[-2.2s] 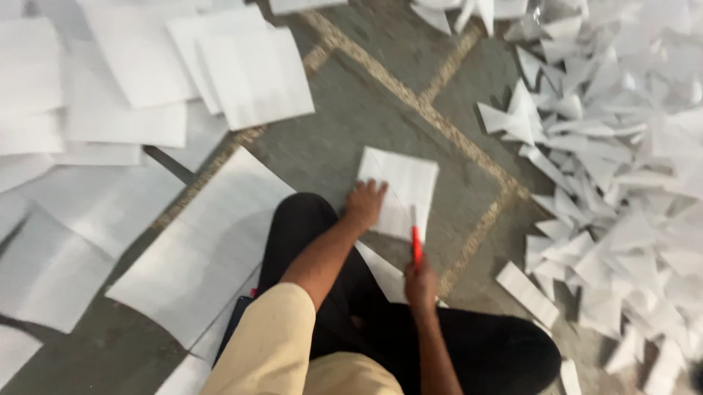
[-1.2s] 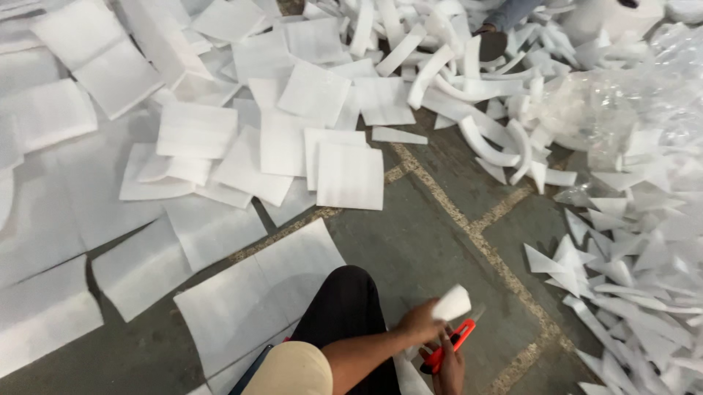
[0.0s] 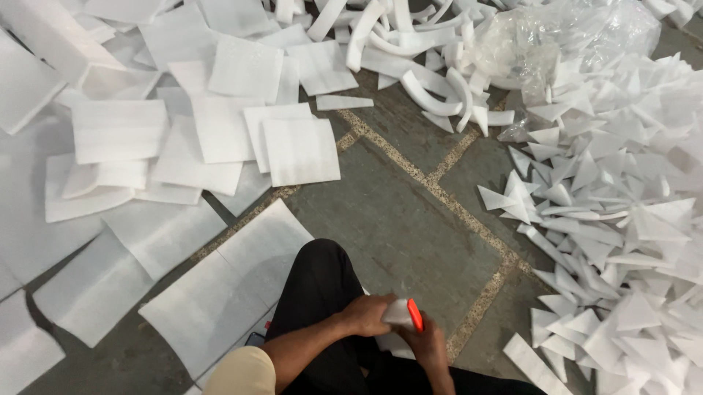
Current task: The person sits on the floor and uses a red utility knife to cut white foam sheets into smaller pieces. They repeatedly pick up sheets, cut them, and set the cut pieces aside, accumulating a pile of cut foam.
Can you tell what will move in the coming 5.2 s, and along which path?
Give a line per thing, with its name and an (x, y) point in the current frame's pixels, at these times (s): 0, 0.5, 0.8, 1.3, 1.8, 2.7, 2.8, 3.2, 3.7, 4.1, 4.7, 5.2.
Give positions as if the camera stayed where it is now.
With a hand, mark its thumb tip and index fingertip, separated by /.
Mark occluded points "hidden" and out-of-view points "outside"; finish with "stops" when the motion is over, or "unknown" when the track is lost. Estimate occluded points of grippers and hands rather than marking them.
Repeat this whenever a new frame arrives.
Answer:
red utility knife: (414, 315) (469, 319) (417, 311) (458, 312) (440, 312) (435, 290) (435, 290) (418, 293) (397, 225) (394, 211) (401, 314) (401, 277)
white foam square: (395, 321) (413, 310) (384, 341) hidden hidden hidden hidden hidden hidden hidden hidden hidden
white foam square: (302, 151) (302, 151) (302, 151) (302, 151) (290, 151) (383, 205) (379, 216) (387, 236) (391, 231) stops
left hand: (393, 330)/(394, 304) (380, 300)/(384, 266) (401, 339)/(403, 313) (563, 187)/(567, 128) (285, 183)/(246, 171) (372, 238)/(376, 223) (374, 267)/(376, 249) (368, 260)/(376, 233) (379, 244)/(384, 227) (381, 242)/(385, 227) (381, 243)/(386, 224) (380, 261)/(384, 226)
right hand: (398, 328)/(410, 315) (450, 320)/(456, 329) (415, 318)/(415, 310) (459, 308)/(448, 307) (433, 311)/(428, 314) (423, 303)/(427, 293) (425, 301)/(430, 289) (414, 314)/(429, 291) (394, 245)/(400, 221) (393, 229)/(398, 210) (403, 332)/(404, 306) (402, 298)/(407, 274)

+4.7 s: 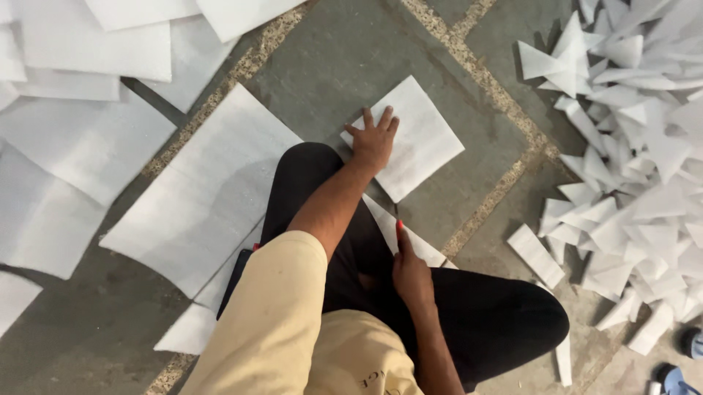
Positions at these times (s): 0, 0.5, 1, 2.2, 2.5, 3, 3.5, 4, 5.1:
red utility knife: (399, 233) (405, 191) (413, 97) (409, 146) (410, 120) (398, 230) (403, 194) (409, 124) (454, 189)
white foam square: (403, 138) (408, 138) (404, 136) (406, 141) (406, 140) (406, 143) (404, 146) (404, 141) (421, 177)
left hand: (385, 140)/(394, 114) (380, 163)/(392, 118) (382, 147)/(390, 118) (386, 176)/(389, 124) (383, 172)/(388, 121) (383, 175)/(385, 132) (378, 158)/(390, 131) (380, 152)/(391, 125) (386, 152)/(375, 121)
right hand: (399, 253)/(403, 223) (403, 216)/(413, 189) (408, 120)/(416, 93) (404, 171)/(416, 145) (403, 144)/(413, 120) (396, 255)/(401, 226) (398, 218)/(410, 194) (403, 146)/(413, 122) (436, 196)/(435, 199)

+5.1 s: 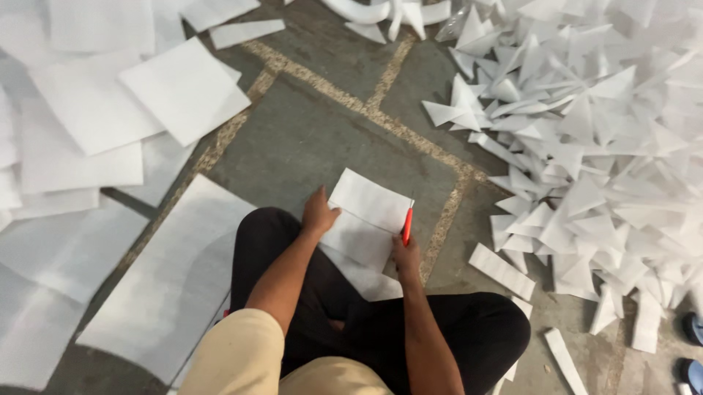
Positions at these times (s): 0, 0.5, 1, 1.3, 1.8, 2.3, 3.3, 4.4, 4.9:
red utility knife: (408, 225) (389, 231) (383, 231) (360, 248) (361, 258) (370, 256) (375, 255) (355, 220) (336, 215)
white foam square: (366, 219) (375, 212) (355, 234) (345, 237) (347, 243) (347, 267) (347, 284) hidden hidden
left hand: (338, 210)/(323, 188) (381, 229)/(376, 208) (347, 212)/(346, 202) (339, 214)/(336, 205) (333, 218)/(333, 211) (362, 258)/(363, 245) (367, 281)/(367, 247) (214, 193)/(176, 171) (202, 393)/(161, 376)
right hand: (394, 236)/(395, 239) (383, 236)/(380, 223) (366, 246)/(366, 237) (356, 256)/(364, 250) (362, 262)/(369, 252) (357, 268)/(372, 246) (373, 264)/(376, 249) (348, 234)/(359, 227) (312, 224)/(322, 206)

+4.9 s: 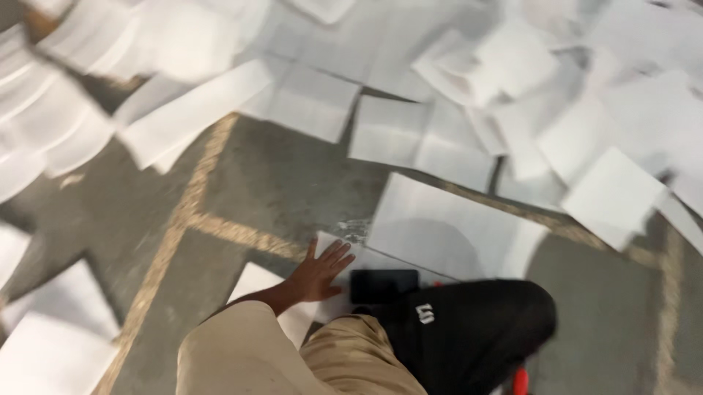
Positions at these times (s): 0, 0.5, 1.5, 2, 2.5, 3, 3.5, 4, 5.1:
white foam square: (55, 360) (55, 360) (55, 360) (55, 360) (153, 316) (251, 295) (241, 335) (240, 294) (102, 263)
white foam square: hidden outside outside outside (54, 366) (193, 327) (212, 275) (240, 292) (109, 237)
white foam square: (68, 298) (68, 298) (68, 298) (68, 298) (68, 298) (68, 298) (68, 298) (224, 248) (118, 269)
stack of white foam squares: hidden (46, 144) (46, 144) (46, 144) (46, 144) (46, 144) (46, 144) (46, 144) (229, 317)
left hand: (340, 292)/(350, 256) (349, 285)/(354, 250) (357, 277)/(362, 246) (225, 280)/(184, 265) (158, 339)/(88, 346) (180, 359)/(131, 355) (219, 346)/(193, 322) (162, 352)/(116, 358) outside
right hand: (501, 355)/(519, 360) (516, 322)/(528, 306) (453, 270)/(460, 256) (427, 258)/(432, 245) (407, 228)/(411, 215) (291, 271)/(302, 222) (262, 301)/(259, 267) (267, 273)/(276, 237) (203, 276)/(170, 266)

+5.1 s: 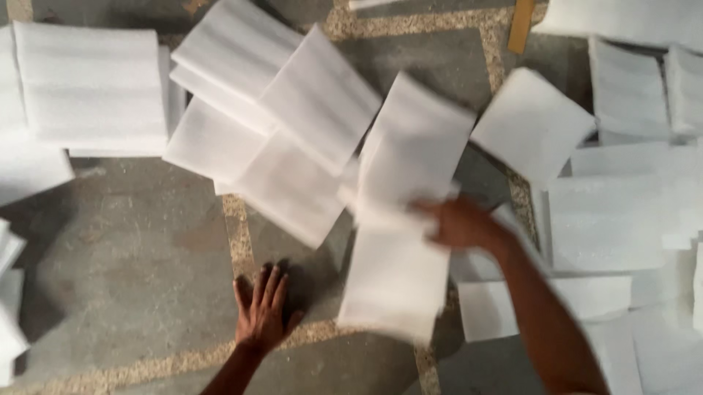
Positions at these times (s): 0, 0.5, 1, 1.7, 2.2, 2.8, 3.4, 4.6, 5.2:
white foam square: (406, 165) (389, 171) (421, 225) (507, 253) hidden hidden hidden hidden hidden
white foam square: (414, 148) (391, 156) (423, 211) (518, 244) hidden hidden hidden hidden hidden
white foam square: (401, 176) (383, 177) (414, 231) (506, 263) hidden hidden hidden hidden hidden
stack of white foam squares: (395, 276) (369, 300) (365, 284) (447, 280) hidden hidden hidden hidden hidden
pair of white foam squares: (308, 143) (308, 143) (308, 143) (308, 143) (308, 143) (247, 266) (233, 58) (267, 183) (267, 183)
fanned stack of white foam squares: (236, 82) (236, 82) (236, 82) (236, 82) (236, 82) (236, 82) (236, 82) (397, 219) (364, 298)
left hand: (299, 309)/(283, 271) (318, 260)/(299, 218) (331, 222)/(321, 182) (331, 234)/(325, 202) (229, 250)/(194, 216) (235, 318)/(215, 274) (227, 310)/(205, 269) (273, 247)/(265, 209) (287, 255)/(280, 216)
right hand: (429, 240)/(411, 204) (419, 184)/(434, 176) (455, 240)/(456, 234) (511, 300)/(505, 290) (438, 232)/(445, 221) (291, 255)/(311, 216) (295, 62)/(272, 32) (420, 215)/(441, 207) (393, 305)/(401, 279)

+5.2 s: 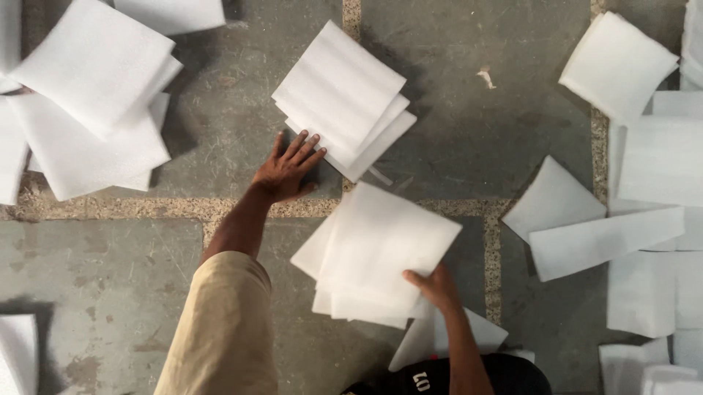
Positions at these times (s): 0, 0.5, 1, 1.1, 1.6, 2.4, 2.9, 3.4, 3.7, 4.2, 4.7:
pair of white foam squares: (338, 90) (338, 90) (338, 101) (349, 104) outside hidden hidden hidden hidden hidden hidden
fanned stack of white foam squares: (376, 255) (435, 71) (419, 87) (435, 93) outside hidden hidden hidden hidden hidden hidden
stack of white foam squares: (357, 123) (357, 123) (352, 133) (368, 137) (688, 338) hidden hidden hidden hidden hidden hidden
loose stack of white foam squares: (97, 93) (97, 93) (97, 93) (97, 93) (97, 93) (97, 93) (97, 93) (57, 223) (63, 221) outside outside
stack of white foam squares: (174, 13) (174, 13) (174, 13) (174, 13) (174, 13) (174, 13) (174, 13) (174, 13) (174, 13) (166, 63) (241, 192)
left hand: (317, 187)/(323, 148) (326, 193)/(335, 156) (333, 192)/(344, 154) (322, 194)/(334, 151) (312, 193)/(311, 154) (181, 234)/(143, 204) (194, 286)/(145, 265) (197, 272)/(160, 254) (193, 273)/(185, 253) (183, 281)/(150, 253) (193, 274)/(159, 249)
right hand: (401, 272)/(413, 256) (435, 126)/(428, 123) (411, 127)/(410, 131) (419, 133)/(420, 139) outside (532, 224)/(545, 217) (165, 123)/(181, 78) (139, 173)/(108, 134) (142, 185)/(134, 145) (200, 48)/(159, 1) outside

